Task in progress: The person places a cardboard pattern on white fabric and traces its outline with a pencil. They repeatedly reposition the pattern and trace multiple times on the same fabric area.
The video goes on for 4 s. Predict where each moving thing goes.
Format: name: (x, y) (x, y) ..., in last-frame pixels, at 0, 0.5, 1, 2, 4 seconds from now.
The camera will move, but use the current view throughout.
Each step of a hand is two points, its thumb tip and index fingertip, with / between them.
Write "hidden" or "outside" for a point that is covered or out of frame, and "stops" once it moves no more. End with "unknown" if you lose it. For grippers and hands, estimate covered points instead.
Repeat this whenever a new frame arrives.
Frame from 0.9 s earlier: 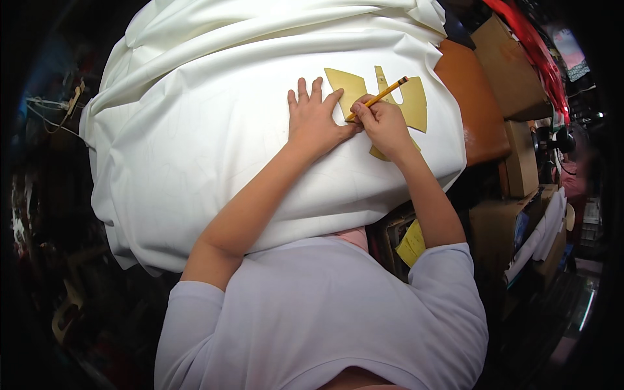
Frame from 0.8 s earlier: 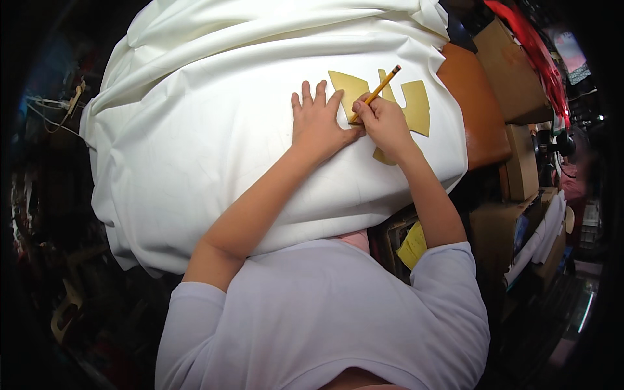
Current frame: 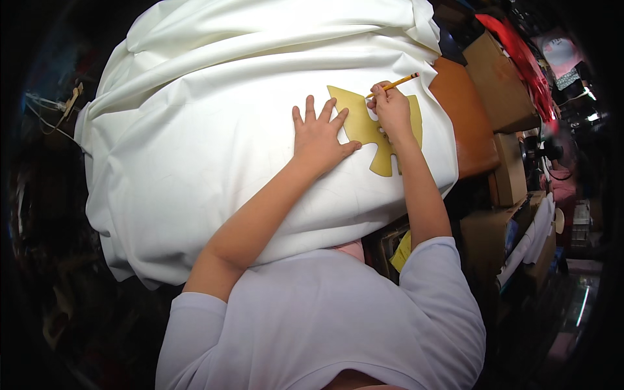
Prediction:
yellow pencil: (392, 86) (403, 80) (402, 76) (438, 91) (421, 153)
right hand: (373, 87)/(369, 92) (384, 82)/(382, 88) (388, 78)/(386, 84) (424, 88)/(421, 92) (400, 157)/(398, 163)

